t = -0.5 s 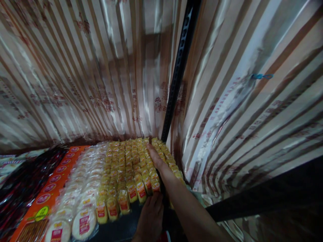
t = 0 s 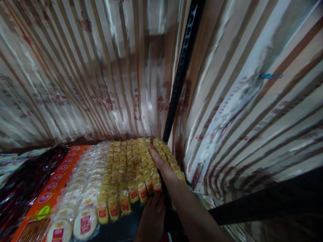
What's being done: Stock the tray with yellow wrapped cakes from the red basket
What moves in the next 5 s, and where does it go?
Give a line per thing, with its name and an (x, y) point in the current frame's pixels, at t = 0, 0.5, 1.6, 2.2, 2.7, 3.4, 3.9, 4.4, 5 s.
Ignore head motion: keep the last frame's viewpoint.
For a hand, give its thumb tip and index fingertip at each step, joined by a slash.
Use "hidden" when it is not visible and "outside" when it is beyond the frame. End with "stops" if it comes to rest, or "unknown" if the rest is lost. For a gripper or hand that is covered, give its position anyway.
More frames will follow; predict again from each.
left hand: (165, 210)/(165, 203) (164, 211)/(165, 202) (160, 209)/(164, 203) (159, 211)/(163, 206) (160, 211)/(163, 206) (162, 217)/(166, 205) (164, 215)/(167, 202) unknown

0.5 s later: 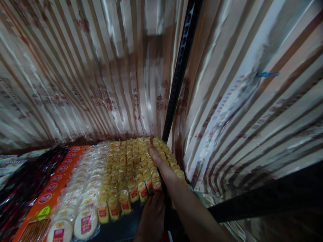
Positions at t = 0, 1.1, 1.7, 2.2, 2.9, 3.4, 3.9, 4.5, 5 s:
right hand: (148, 142)/(145, 142) (149, 141)/(150, 135) (183, 224)/(177, 209) (179, 218)/(173, 204) (161, 212)/(163, 192) (153, 190)/(161, 174) (153, 190)/(159, 175) (177, 219)/(178, 200) (178, 217)/(177, 200)

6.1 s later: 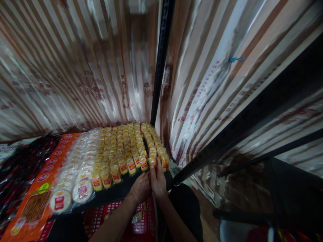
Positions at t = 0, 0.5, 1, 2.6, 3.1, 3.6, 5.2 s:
right hand: (153, 166)/(158, 158) (152, 161)/(157, 155) (153, 157)/(155, 151) (147, 144)/(148, 143) unknown

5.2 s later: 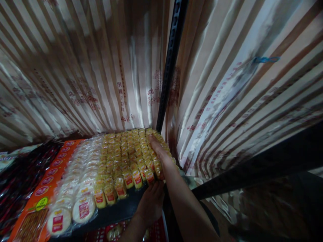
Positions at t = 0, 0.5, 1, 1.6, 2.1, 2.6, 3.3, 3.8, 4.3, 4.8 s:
left hand: (162, 198)/(166, 187) (163, 199)/(165, 188) (163, 198)/(165, 188) (163, 199)/(166, 187) (164, 201)/(167, 187) (162, 199)/(166, 187) (159, 199)/(164, 190) (160, 199)/(164, 192) (163, 201)/(166, 193) (171, 198)/(175, 190)

